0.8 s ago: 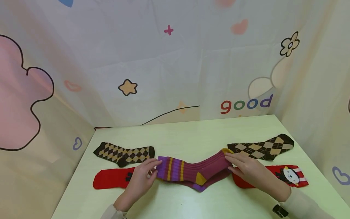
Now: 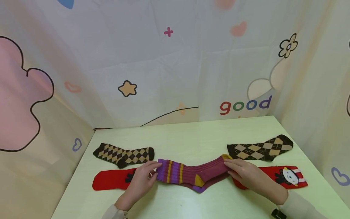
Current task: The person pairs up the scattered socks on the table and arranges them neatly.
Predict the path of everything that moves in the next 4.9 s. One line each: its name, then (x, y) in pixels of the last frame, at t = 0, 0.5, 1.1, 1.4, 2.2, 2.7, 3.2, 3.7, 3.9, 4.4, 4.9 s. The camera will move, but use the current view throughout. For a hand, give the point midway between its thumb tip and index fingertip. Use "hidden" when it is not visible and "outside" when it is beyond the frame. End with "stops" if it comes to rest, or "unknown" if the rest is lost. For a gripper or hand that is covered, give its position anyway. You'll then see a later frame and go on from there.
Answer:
left hand: (163, 165) (164, 166) (164, 166) (164, 166) (164, 165) (170, 165) (176, 168) (177, 172) stops
right hand: (225, 165) (224, 167) (223, 168) (223, 168) (221, 166) (213, 167) (209, 169) (209, 172) stops

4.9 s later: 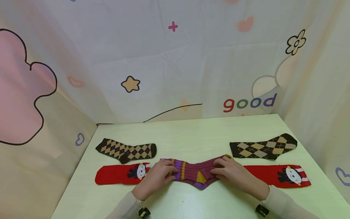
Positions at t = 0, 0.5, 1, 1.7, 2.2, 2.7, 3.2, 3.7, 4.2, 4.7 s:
purple sock with yellow heel and toe: (195, 172) (195, 170) (194, 167) (194, 159) (193, 153) (193, 147) (193, 143) (193, 138) (192, 132) (191, 127)
purple sock with purple heel and yellow cuff: (198, 185) (198, 183) (197, 177) (196, 169) (196, 164) (195, 158) (195, 153) (195, 147) (194, 140) (194, 135)
left hand: (178, 170) (178, 169) (178, 164) (178, 157) (178, 152) (178, 147) (178, 142) (177, 138) (177, 137) (178, 134)
right hand: (212, 171) (212, 168) (212, 163) (210, 156) (209, 152) (208, 147) (207, 145) (207, 139) (207, 134) (205, 132)

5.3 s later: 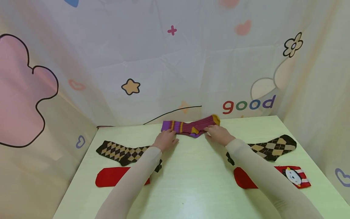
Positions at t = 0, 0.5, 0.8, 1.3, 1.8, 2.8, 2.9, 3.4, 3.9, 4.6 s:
left hand: (179, 135) (179, 135) (178, 135) (175, 133) (171, 132) (157, 133) (155, 133) (143, 133) (130, 136) (119, 139)
right hand: (205, 132) (205, 133) (205, 132) (202, 131) (196, 131) (182, 133) (180, 133) (170, 135) (160, 138) (151, 143)

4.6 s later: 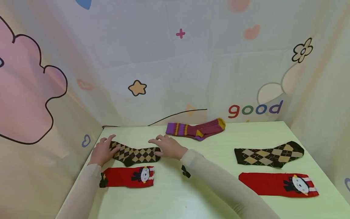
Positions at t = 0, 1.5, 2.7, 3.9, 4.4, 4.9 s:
brown argyle sock with small diamonds: (131, 156) (136, 155) (137, 155) (141, 153) (147, 149) (158, 148)
left hand: (123, 139) (122, 144) (121, 146) (117, 140) (117, 135) (119, 131)
right hand: (155, 145) (152, 151) (152, 152) (157, 149) (160, 144) (164, 141)

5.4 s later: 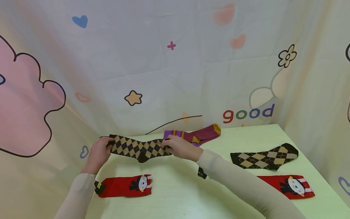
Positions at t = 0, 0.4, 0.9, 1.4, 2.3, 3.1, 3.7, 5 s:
brown argyle sock with small diamonds: (142, 150) (145, 149) (152, 148) (161, 149) (176, 155) (187, 163) (192, 169) (197, 182)
left hand: (118, 140) (121, 139) (127, 140) (135, 142) (148, 147) (157, 155) (162, 160) (169, 170)
right hand: (167, 148) (171, 146) (179, 144) (188, 144) (203, 146) (212, 150) (217, 156) (221, 167)

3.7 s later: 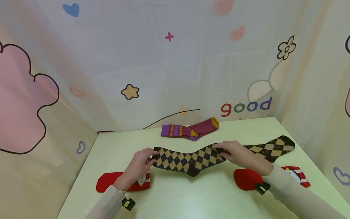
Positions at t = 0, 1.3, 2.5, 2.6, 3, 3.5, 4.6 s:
brown argyle sock with small diamonds: (191, 162) (196, 175) stops
left hand: (161, 155) (168, 164) (168, 167) stops
right hand: (215, 149) (219, 160) (220, 163) stops

